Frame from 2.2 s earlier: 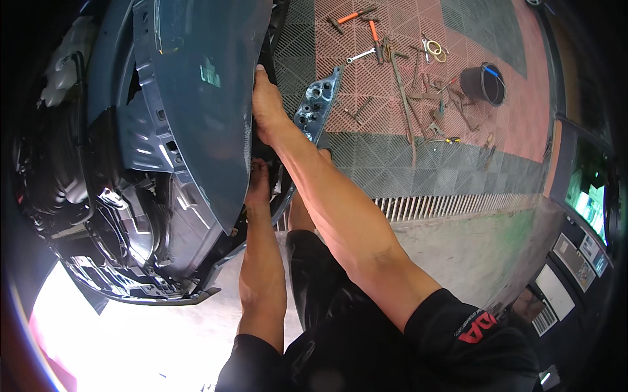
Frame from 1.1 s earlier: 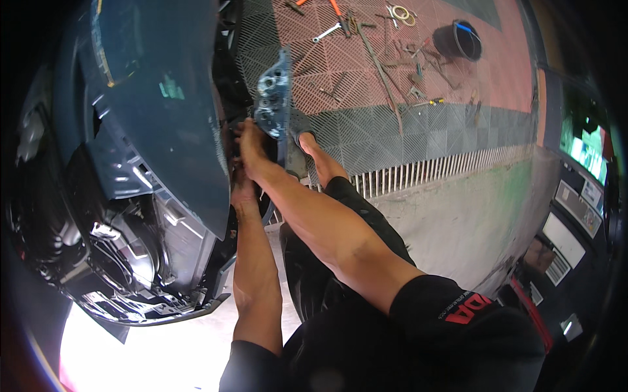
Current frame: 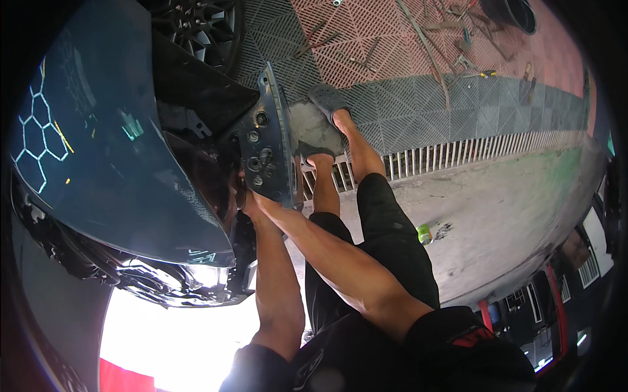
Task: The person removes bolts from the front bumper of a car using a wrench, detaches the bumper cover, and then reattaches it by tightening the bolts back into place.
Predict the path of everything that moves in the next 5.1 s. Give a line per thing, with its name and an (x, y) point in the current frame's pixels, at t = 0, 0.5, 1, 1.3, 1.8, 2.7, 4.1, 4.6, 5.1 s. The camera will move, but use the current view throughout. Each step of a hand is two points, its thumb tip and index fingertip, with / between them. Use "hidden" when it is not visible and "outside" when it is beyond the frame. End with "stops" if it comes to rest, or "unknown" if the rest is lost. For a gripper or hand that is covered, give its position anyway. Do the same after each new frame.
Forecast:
steel open-end wrench: hidden hidden hidden hidden hidden (174, 251) (191, 269) (200, 268) (212, 293)
left hand: (231, 185)/(231, 173) (236, 185)/(236, 173) (263, 189)/(264, 178) (270, 202)/(271, 192) (279, 207)/(277, 200) (159, 244)/(165, 232) (192, 272)/(191, 263) (203, 277)/(205, 266) (223, 303)/(205, 285)
right hand: (240, 158)/(236, 154) (227, 154)/(228, 150) (255, 124)/(243, 129) (262, 120)/(246, 125) (252, 112)/(237, 118) (235, 116)/(221, 122) unknown

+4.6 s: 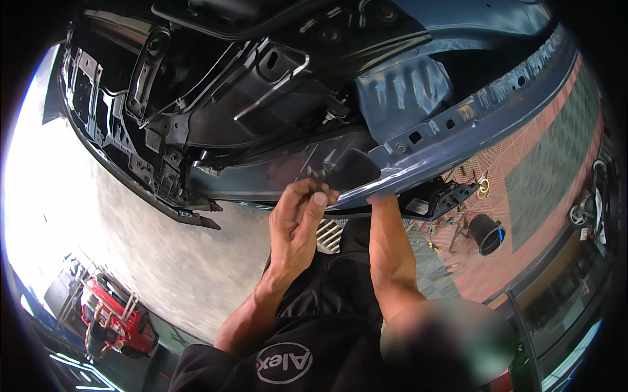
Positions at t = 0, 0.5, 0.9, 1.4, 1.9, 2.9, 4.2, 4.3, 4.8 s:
steel open-end wrench: (318, 182) (304, 214) (313, 189) (316, 160) (346, 153) (330, 152) (296, 111) (293, 107) (330, 151)
left hand: (321, 195)/(322, 186) (304, 234)/(312, 201) (312, 222)/(320, 189) (318, 175)/(310, 149) (360, 154)/(355, 135) (359, 172)/(345, 155) (323, 79)/(327, 107) (254, 66)/(300, 105) (367, 174)/(344, 155)

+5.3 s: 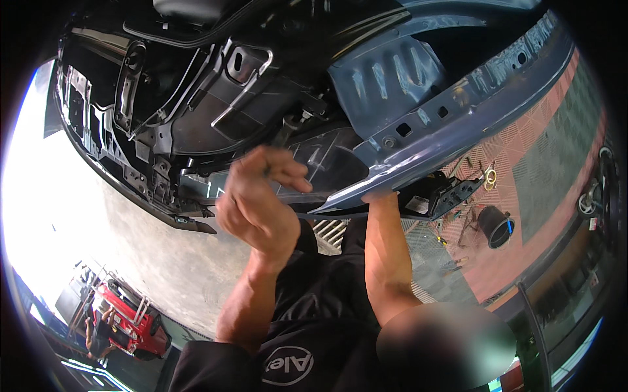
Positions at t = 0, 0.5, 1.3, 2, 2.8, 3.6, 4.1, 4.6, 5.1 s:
steel open-end wrench: (272, 152) (292, 146) (314, 139) (319, 127) (242, 179) (329, 162) (252, 155) (307, 141) (314, 163)
left hand: (256, 155)/(284, 150) (315, 105)/(304, 117) (327, 116)/(316, 113) (322, 116)/(324, 116) (238, 150)/(277, 158) (342, 158)/(321, 130) (255, 137)/(274, 135) (317, 130)/(315, 115) (322, 156)/(317, 137)
right hand: (372, 152)/(359, 142) (367, 152)/(361, 142) (386, 150)/(378, 144) (388, 155)/(382, 150) (368, 150)/(364, 146) (361, 206)/(361, 214) (340, 178)/(337, 151) (378, 138)/(327, 125) (380, 143)/(327, 126)

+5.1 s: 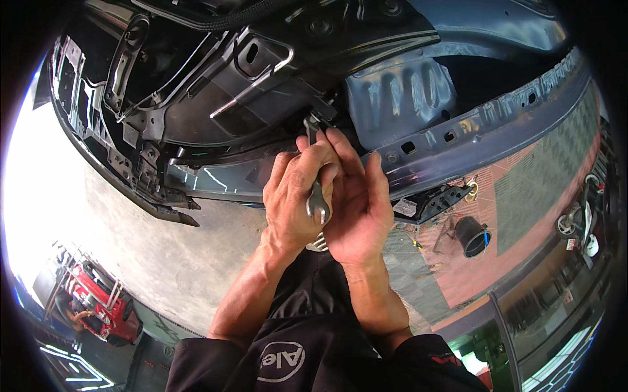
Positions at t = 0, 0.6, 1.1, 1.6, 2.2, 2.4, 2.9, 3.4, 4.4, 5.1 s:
steel open-end wrench: (315, 169) (284, 174) (330, 159) (262, 123) (316, 169) (321, 171) (265, 111) (216, 179) (281, 141) (317, 166)
left hand: (324, 162)/(322, 143) (299, 166)/(299, 154) (329, 144)/(329, 127) (246, 116)/(267, 120) (332, 174)/(329, 147) (331, 173)/(332, 150) (270, 92)/(280, 102) (190, 190)/(221, 172) (303, 133)/(303, 117) (329, 164)/(330, 145)
right hand: (382, 155)/(329, 130) (384, 158)/(328, 128) (381, 162)/(331, 128) (380, 163)/(329, 127) (380, 165)/(331, 127) (382, 165)/(330, 129) (372, 162)/(327, 129) (316, 121)/(294, 119) (362, 146)/(317, 131) (354, 143)/(312, 127)

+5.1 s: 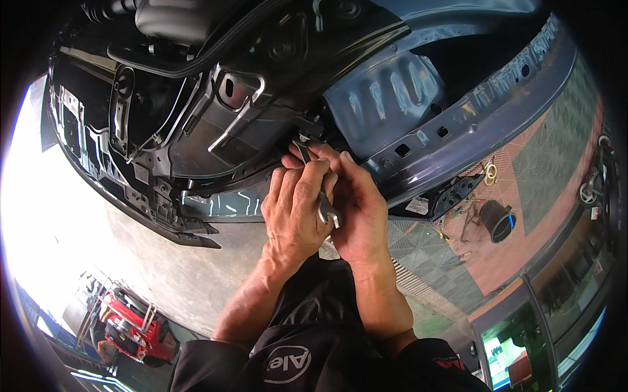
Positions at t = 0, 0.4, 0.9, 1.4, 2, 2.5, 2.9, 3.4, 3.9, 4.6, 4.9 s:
steel open-end wrench: (316, 182) (333, 176) (255, 139) (313, 184) (290, 189) (263, 162) (282, 186) (260, 143) (312, 183) (263, 148) (256, 173)
left hand: (328, 179)/(324, 161) (331, 193)/(336, 157) (276, 141)/(283, 140) (326, 178)/(321, 162) (303, 177)/(301, 166) (292, 144)/(294, 140) (293, 177)/(301, 173) (253, 138)/(277, 139) (313, 168)/(312, 161) (243, 144)/(266, 141) (248, 164)/(266, 155)

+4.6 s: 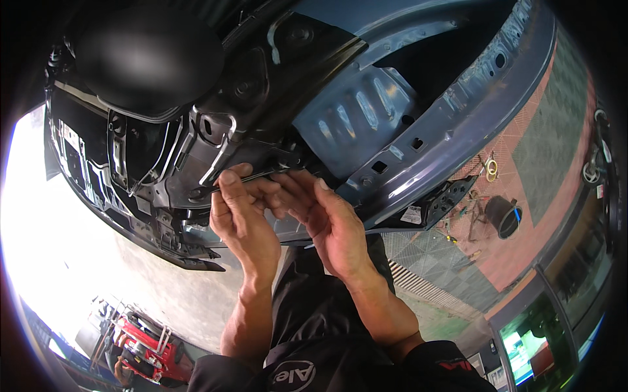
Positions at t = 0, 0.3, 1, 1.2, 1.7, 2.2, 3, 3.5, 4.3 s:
steel open-end wrench: (247, 178) (243, 202) (290, 218) (294, 211) (248, 207) (287, 211) (259, 215) (245, 176) (290, 212)
left hand: (227, 177)/(251, 171) (233, 196)/(252, 184) (304, 207)/(295, 192) (306, 205)/(301, 189) (245, 206)/(256, 184) (297, 204)/(290, 190) (259, 210)/(277, 201) (232, 170)/(258, 171) (300, 204)/(293, 192)

